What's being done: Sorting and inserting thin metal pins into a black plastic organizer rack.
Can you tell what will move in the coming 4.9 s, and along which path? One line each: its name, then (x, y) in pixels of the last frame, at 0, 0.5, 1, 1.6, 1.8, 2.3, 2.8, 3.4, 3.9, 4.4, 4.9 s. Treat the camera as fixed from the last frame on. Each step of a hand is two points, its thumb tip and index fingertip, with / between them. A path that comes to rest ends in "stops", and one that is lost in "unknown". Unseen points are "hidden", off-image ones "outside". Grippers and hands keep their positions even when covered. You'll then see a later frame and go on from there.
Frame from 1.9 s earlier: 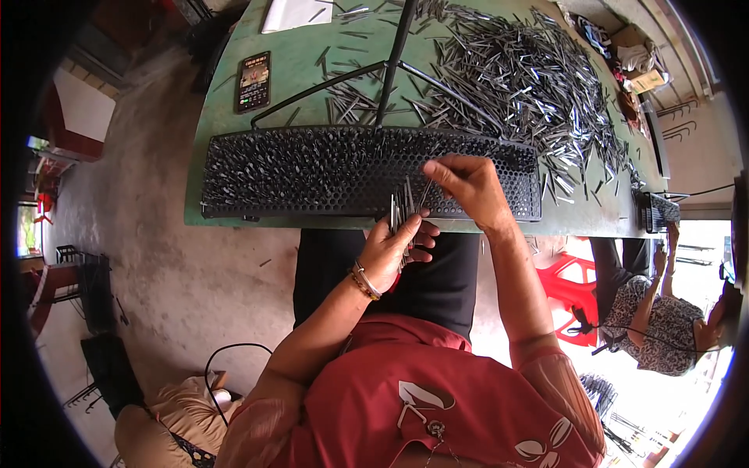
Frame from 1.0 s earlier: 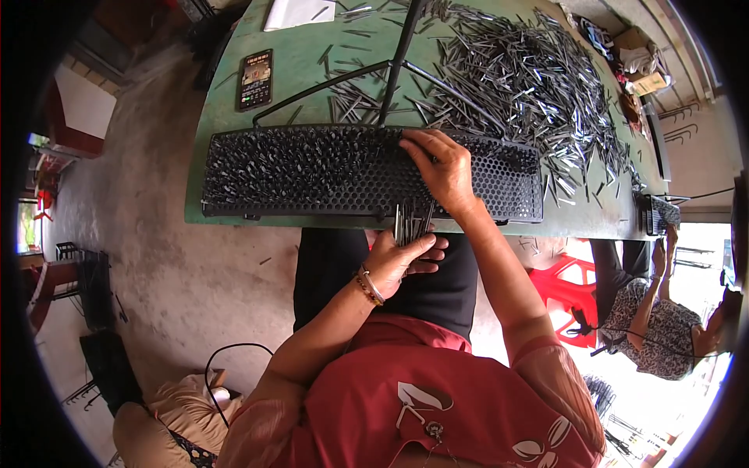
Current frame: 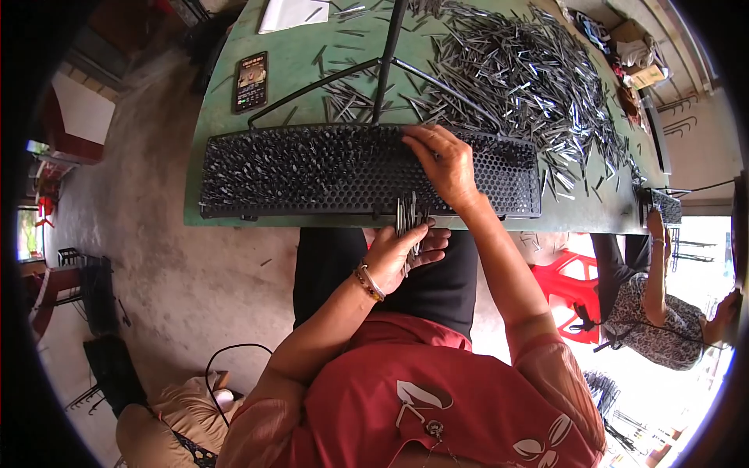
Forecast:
right hand: (410, 143)/(409, 129) (418, 169)/(421, 158) (424, 200)/(423, 196) (432, 137)/(432, 127) (433, 139)/(434, 127) (436, 141)/(438, 129) (435, 142)/(430, 131) (431, 148)/(426, 139) (428, 150)/(421, 141) (421, 156)/(415, 143) (425, 187)/(427, 183)

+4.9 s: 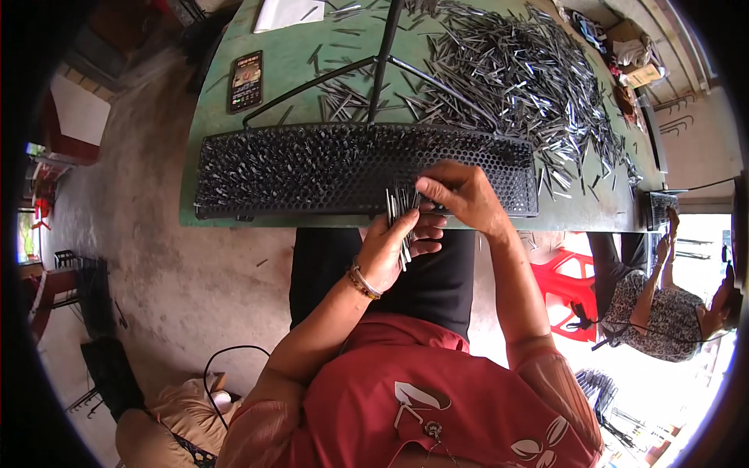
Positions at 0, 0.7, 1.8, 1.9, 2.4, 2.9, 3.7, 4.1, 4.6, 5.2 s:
bundle of thin metal pins: (401, 215) (412, 226) (386, 218) (380, 217) (375, 215) (380, 217) (387, 219) (390, 220) (390, 217) (395, 216)
left hand: (415, 212)/(431, 208) (427, 225)/(439, 225) (399, 213)/(415, 213) (393, 213)/(410, 211) (387, 213)/(403, 209) unknown
right hand: (423, 186)/(425, 182) (426, 151)/(430, 138) (393, 135)/(393, 125) (395, 136)/(395, 127) (391, 139)/(389, 128) (388, 142)/(384, 129) (395, 141)/(391, 129) (387, 153)/(382, 139) (400, 152)/(399, 141) (414, 158)/(411, 166)

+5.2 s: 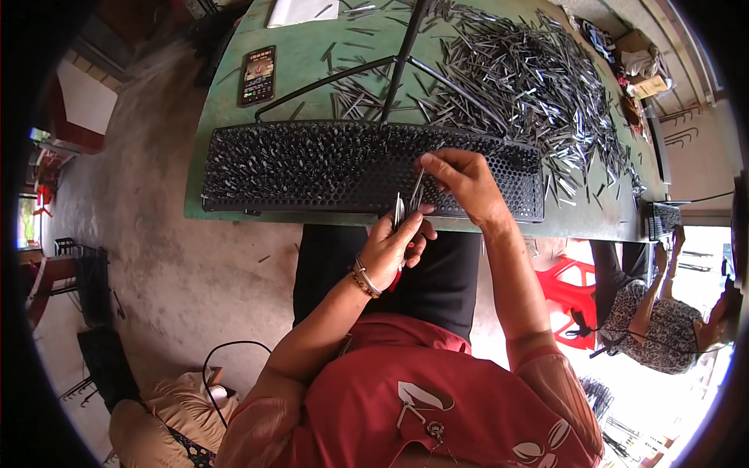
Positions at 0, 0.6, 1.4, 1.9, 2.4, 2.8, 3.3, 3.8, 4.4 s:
thin metal pin: hidden hidden hidden (416, 201) (423, 172) (415, 155) hidden hidden hidden
right hand: (426, 160)/(421, 168) (411, 146)/(406, 134) (403, 156)/(399, 142) (420, 182)/(422, 177) (430, 162)/(428, 161) (421, 147)/(427, 135) (421, 151)/(425, 137) (412, 161)/(412, 141) (435, 160)/(437, 148)

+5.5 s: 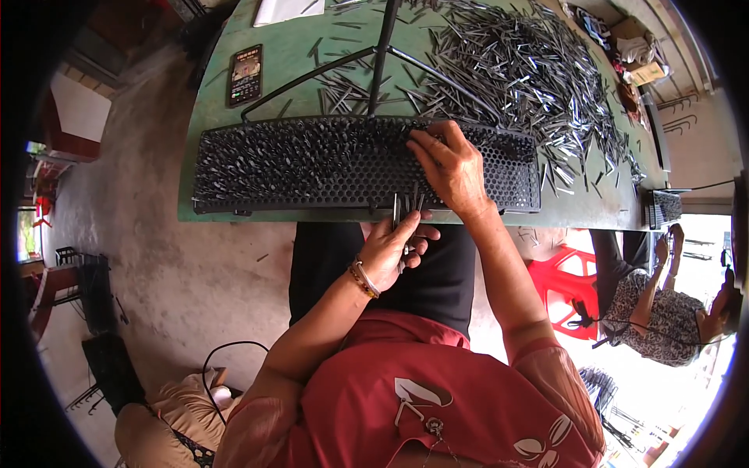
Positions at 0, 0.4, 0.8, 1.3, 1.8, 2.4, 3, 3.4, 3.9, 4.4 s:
bundle of thin metal pins: (405, 215) (402, 213) (392, 213) (392, 215) (390, 215) (397, 217) (399, 217) (394, 215) (388, 214) (388, 213)
thin metal pin: hidden hidden hidden hidden hidden hidden hidden (400, 200) (395, 149) hidden
left hand: (415, 213)/(430, 217) (414, 215)/(428, 215) (403, 211)/(420, 213) (405, 215)/(420, 214) (405, 215)/(417, 215) (411, 214)/(425, 215) (407, 220)/(424, 224) (402, 210)/(419, 211) stops
right hand: (419, 147)/(419, 133) (419, 153)/(420, 140) (401, 145)/(402, 133) (376, 143)/(375, 128) (391, 148)/(391, 135) (394, 139)/(397, 126) (384, 150)/(381, 137) (402, 190)/(405, 189) (403, 137)/(405, 130) (394, 141)/(396, 130)

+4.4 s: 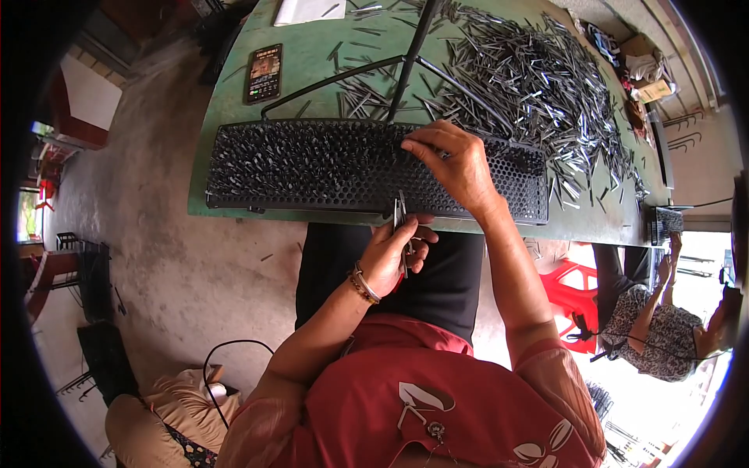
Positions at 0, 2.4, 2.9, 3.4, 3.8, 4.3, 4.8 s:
left hand: (412, 219)/(430, 221) (414, 223)/(432, 226) (417, 221)/(434, 221) (424, 218)/(442, 219) (426, 214)/(443, 219) (412, 216)/(431, 227) (417, 221)/(433, 229)
right hand: (412, 149)/(414, 138) (409, 156)/(406, 143) (414, 161)/(403, 145) (421, 192)/(420, 191) (433, 146)/(436, 131) (424, 157)/(423, 140) (416, 166)/(416, 153)

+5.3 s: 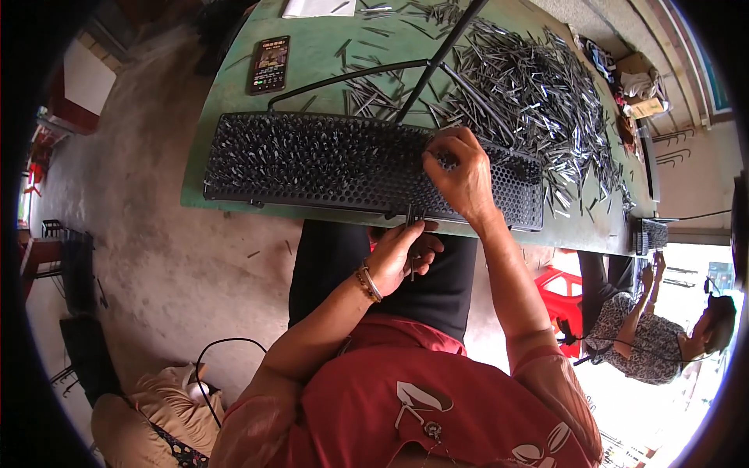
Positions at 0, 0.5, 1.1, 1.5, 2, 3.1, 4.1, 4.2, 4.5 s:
bundle of thin metal pins: (411, 226) (416, 226) (420, 223) (429, 226) (429, 233) (424, 226) (417, 230) stops
thin metal pin: hidden hidden (424, 209) (442, 194) hidden hidden hidden hidden hidden
left hand: (419, 223)/(436, 229) (422, 225)/(438, 232) (427, 227)/(444, 231) (437, 228)/(452, 232) (436, 229)/(450, 236) (433, 228)/(446, 224) stops
right hand: (432, 158)/(434, 151) (427, 164)/(430, 154) (430, 195)/(430, 189) (461, 173)/(461, 174) (464, 149)/(466, 144) (449, 173)/(452, 169) (448, 160)/(450, 151) (446, 161)/(449, 152) (443, 164)/(444, 154)

